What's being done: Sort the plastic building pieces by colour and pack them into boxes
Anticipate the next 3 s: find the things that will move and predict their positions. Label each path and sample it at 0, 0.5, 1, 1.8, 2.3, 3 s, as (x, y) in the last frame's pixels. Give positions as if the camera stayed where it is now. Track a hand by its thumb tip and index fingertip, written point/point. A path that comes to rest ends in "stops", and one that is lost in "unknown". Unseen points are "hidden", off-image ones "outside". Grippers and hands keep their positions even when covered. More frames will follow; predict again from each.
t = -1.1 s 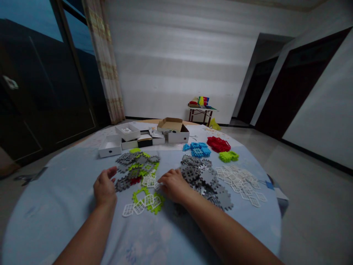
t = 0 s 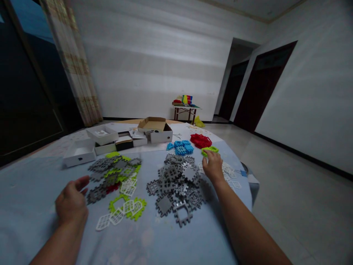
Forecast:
right hand: (204, 158)/(202, 152) (141, 205)/(137, 200) (128, 217)/(126, 212) (200, 155)/(198, 153) (187, 166)/(183, 159) (138, 213)/(135, 206)

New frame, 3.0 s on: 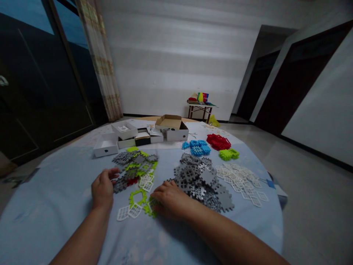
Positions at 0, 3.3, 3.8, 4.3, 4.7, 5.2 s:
white arched window piece: (153, 201) (153, 201) (160, 189) (167, 178) (219, 161) hidden
lime green toothed frame tile: (150, 208) (229, 150) hidden hidden hidden hidden
right hand: (155, 209)/(152, 201) (218, 149)/(213, 147) (154, 200)/(154, 192) (165, 182)/(163, 183) (218, 160)/(214, 158) (185, 174)/(180, 169)

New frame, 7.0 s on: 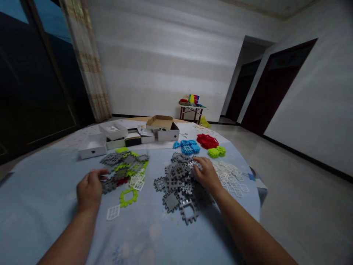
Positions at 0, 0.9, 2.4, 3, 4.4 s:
left hand: (96, 173)/(106, 171) (123, 178)/(123, 176) (141, 170)/(139, 165) (147, 153)/(146, 154) (157, 156)/(154, 159)
right hand: (195, 166)/(192, 160) (173, 190)/(166, 189) (195, 167)/(190, 165) (196, 166)/(192, 163) (195, 166)/(191, 162)

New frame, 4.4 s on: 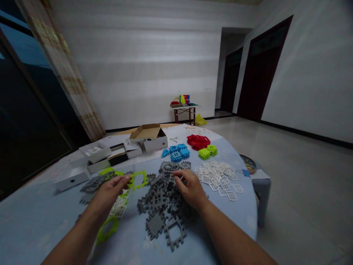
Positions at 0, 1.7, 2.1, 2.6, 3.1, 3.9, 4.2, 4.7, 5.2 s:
lime green square frame tile: (137, 180) (209, 149) (203, 153) stops
grey solid square tile: hidden hidden (112, 184) (112, 184) (112, 184) hidden hidden (120, 171) (152, 168)
left hand: (131, 177)/(132, 180) (111, 190)/(112, 189) (81, 199)/(84, 196) (89, 192)/(88, 189) (89, 186)/(90, 188) (136, 166)/(136, 166) (122, 175)/(122, 174) (116, 171)/(116, 173) (142, 165)/(141, 159)
right hand: (176, 179)/(172, 175) (205, 149)/(205, 145) (178, 163)/(176, 160) (182, 171)/(178, 169) (183, 167)/(180, 165) (190, 162)/(186, 161) stops

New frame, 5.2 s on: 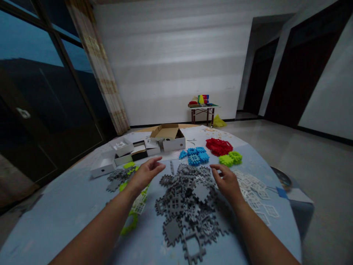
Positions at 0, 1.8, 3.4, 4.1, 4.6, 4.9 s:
white lattice window piece: (112, 241) (112, 241) (112, 241) (112, 243) (161, 192) (219, 174)
left hand: (163, 165)/(161, 159) (142, 200)/(138, 200) unknown
right hand: (214, 170)/(210, 167) (208, 174)/(203, 171) (225, 171)/(222, 168) (111, 250)/(115, 235) (158, 197)/(155, 196) (216, 176)/(212, 173)

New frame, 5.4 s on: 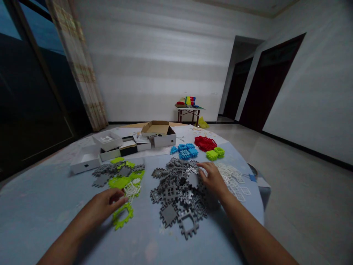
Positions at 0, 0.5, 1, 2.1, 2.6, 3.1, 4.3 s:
lime green open frame tile: (122, 215) (133, 194) (195, 145) (211, 154) stops
left hand: (127, 200)/(125, 199) (133, 194)/(126, 197) (197, 146)/(193, 145) (192, 142)/(191, 143) unknown
right hand: (200, 170)/(196, 166) (200, 173)/(196, 170) (204, 173)/(200, 169) (206, 170)/(202, 167) (219, 162)/(216, 160) (216, 159)/(212, 156) (204, 172)/(200, 169)

